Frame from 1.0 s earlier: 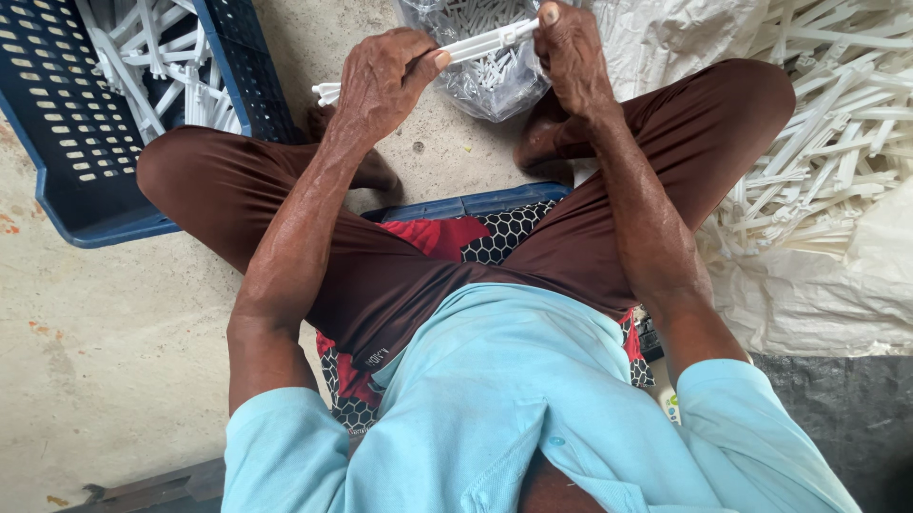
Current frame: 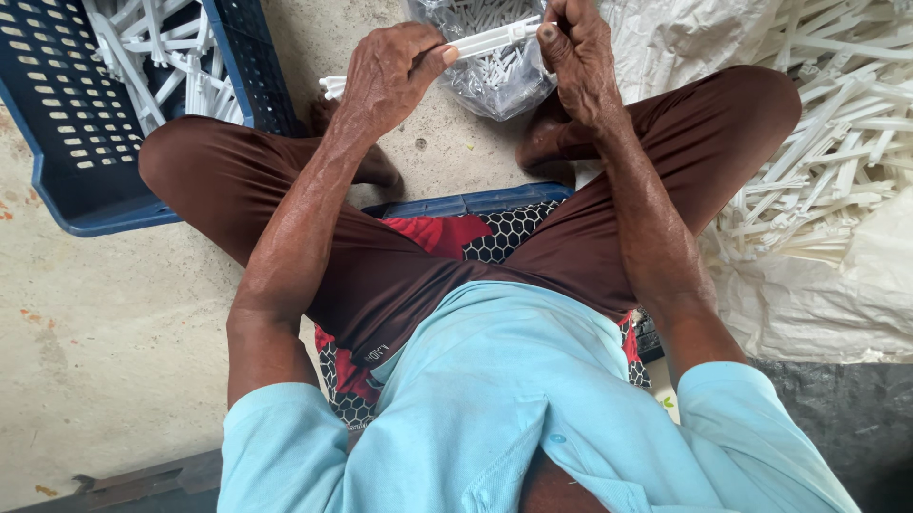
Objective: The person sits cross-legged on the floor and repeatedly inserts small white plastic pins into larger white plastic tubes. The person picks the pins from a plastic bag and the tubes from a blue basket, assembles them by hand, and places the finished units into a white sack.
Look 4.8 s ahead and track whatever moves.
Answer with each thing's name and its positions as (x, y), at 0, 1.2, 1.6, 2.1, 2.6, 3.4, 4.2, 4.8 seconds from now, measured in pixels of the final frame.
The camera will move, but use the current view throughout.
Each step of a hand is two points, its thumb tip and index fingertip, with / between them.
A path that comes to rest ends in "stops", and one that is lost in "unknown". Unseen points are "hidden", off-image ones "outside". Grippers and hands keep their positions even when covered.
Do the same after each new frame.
left hand: (456, 54)/(445, 56) (460, 62)/(450, 74) (460, 69)/(441, 67) (454, 59)/(442, 66) (456, 65)/(442, 75) (458, 59)/(441, 67) stops
right hand: (547, 31)/(546, 34) (552, 28)/(553, 45) (543, 33)/(547, 66) (548, 25)/(546, 43) (543, 28)/(548, 59) (554, 40)/(560, 56) stops

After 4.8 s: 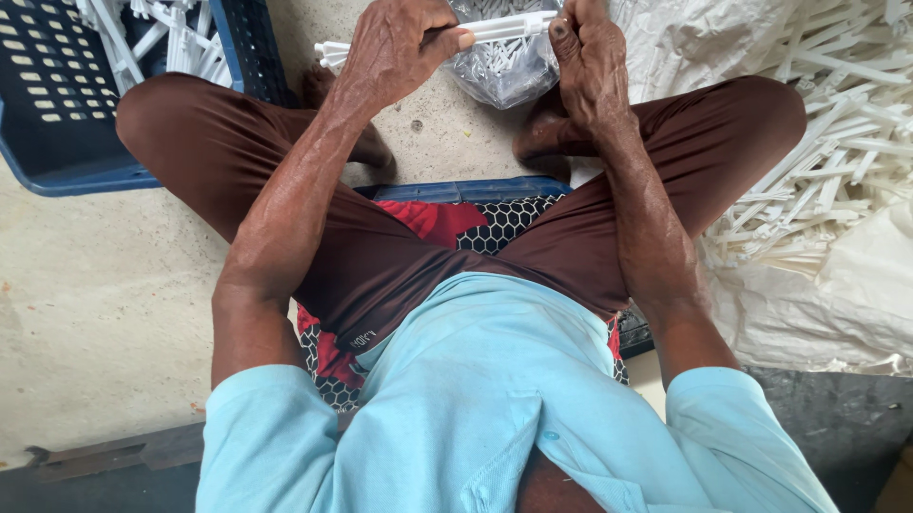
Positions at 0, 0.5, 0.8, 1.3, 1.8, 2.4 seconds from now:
right hand: (566, 35)/(566, 49) (562, 33)/(565, 21) (564, 15)/(572, 52) (560, 24)/(570, 23) (564, 23)/(567, 23) (563, 20)/(568, 31)

